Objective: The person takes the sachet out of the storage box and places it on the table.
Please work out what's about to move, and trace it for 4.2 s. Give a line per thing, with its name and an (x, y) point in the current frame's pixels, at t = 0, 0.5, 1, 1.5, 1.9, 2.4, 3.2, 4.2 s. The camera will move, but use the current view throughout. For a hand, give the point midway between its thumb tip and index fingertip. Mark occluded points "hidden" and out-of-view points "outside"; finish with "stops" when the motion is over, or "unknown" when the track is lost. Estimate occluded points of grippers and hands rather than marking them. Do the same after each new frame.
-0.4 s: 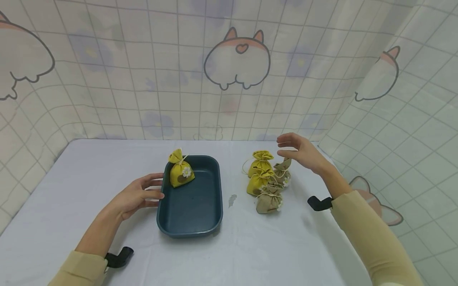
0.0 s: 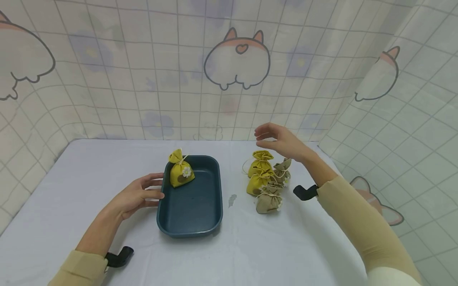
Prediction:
right hand: (254, 139) (219, 141) (199, 148) (189, 152) (183, 155) (177, 160) (177, 165) (180, 155)

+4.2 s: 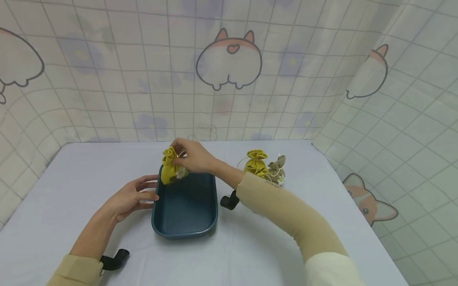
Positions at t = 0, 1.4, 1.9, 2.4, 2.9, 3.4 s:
yellow drawstring sachet: (171, 168) (229, 165) (255, 173) (283, 176) (295, 179) (286, 191)
right hand: (173, 157) (233, 152) (260, 160) (286, 163) (296, 168) (283, 179)

